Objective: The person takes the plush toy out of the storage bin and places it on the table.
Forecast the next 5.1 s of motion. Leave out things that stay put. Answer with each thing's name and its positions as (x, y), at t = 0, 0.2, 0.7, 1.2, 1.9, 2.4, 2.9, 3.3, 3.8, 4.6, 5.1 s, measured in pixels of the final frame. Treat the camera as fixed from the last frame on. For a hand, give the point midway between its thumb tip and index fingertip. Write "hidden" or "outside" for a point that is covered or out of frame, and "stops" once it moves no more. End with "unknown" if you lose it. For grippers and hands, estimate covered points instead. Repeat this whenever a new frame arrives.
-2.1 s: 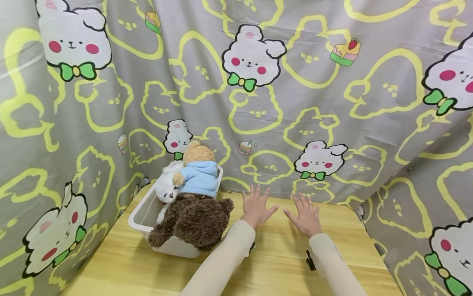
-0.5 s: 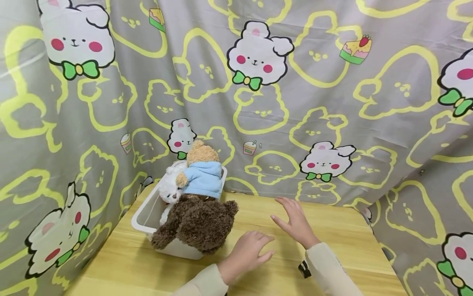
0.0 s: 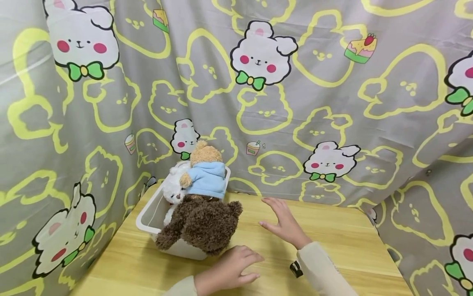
dark brown teddy bear: (200, 223) (200, 223) (200, 223) (200, 223) (200, 223) (200, 223) (199, 223) (198, 225) (198, 218) (196, 202) (202, 172)
left hand: (264, 271) (259, 278) (240, 271) (187, 228) (157, 226) (158, 233) (158, 234) (157, 234) (154, 234) (157, 234) (149, 234)
right hand: (261, 213) (255, 214) (236, 219) (224, 220) (224, 219) (231, 215) (217, 223) (212, 228) (216, 213) (217, 192) (238, 156)

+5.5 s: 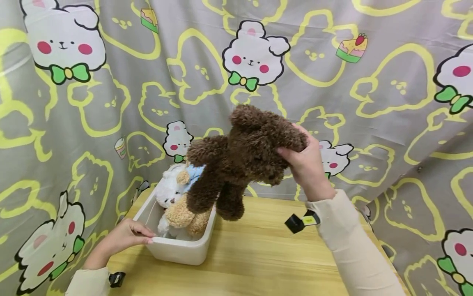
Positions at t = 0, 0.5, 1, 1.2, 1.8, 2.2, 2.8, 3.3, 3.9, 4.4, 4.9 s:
dark brown teddy bear: (236, 161) (274, 169) (276, 193) (274, 200) (272, 207) (270, 207) (271, 204) stops
tan teddy bear in blue hoodie: (188, 201) (188, 201) (188, 201) (188, 201) (188, 201) (188, 201) (188, 201) (188, 201) (188, 201) (197, 188) (195, 184)
right hand: (276, 135) (294, 141) (289, 166) (286, 171) (279, 183) (275, 184) (276, 180) (258, 173) (227, 167) (200, 165) (194, 163)

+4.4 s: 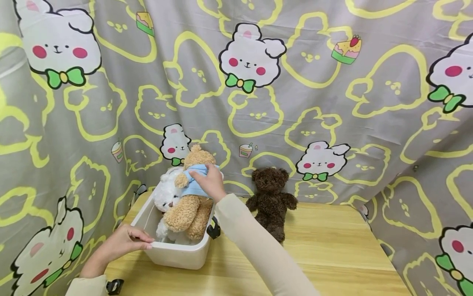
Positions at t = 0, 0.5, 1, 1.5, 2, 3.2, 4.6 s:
right hand: (198, 167) (192, 166) (186, 170) (188, 169) (198, 172) (204, 184) (191, 181)

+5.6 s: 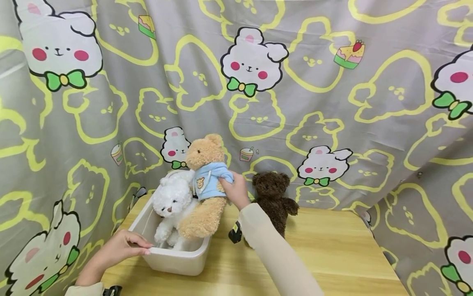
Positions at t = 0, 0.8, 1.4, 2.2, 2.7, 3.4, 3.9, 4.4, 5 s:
tan teddy bear in blue hoodie: (207, 186) (278, 183) (315, 202) (316, 217) (315, 216) (316, 214) stops
right hand: (224, 181) (295, 176) (335, 197) (335, 211) (334, 220) (336, 210) (303, 196) (257, 191) (219, 181)

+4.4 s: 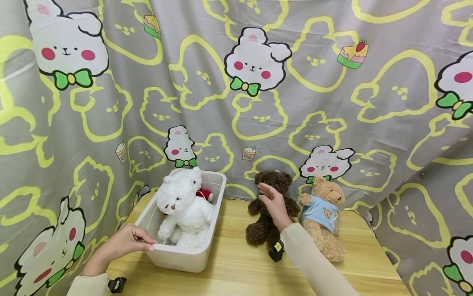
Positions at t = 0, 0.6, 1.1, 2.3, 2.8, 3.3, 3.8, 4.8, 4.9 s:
fluffy plain white teddy bear: (186, 212) (186, 212) (186, 212) (182, 214) (181, 214) (181, 216) (184, 208) (222, 165) (230, 163)
right hand: (260, 190) (221, 180) (203, 174) (183, 185) (177, 191) (181, 194) (190, 183) (244, 137) (255, 135)

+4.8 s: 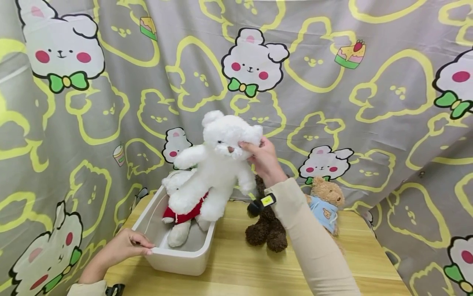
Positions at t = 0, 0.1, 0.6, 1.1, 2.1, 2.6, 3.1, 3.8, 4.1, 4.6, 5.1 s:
fluffy plain white teddy bear: (220, 167) (227, 166) (267, 192) (276, 230) (272, 238) (267, 236) (259, 232) stops
right hand: (242, 139) (253, 137) (289, 156) (289, 193) (284, 204) (274, 203) (275, 192) (242, 170) (221, 174) (201, 177) (193, 179)

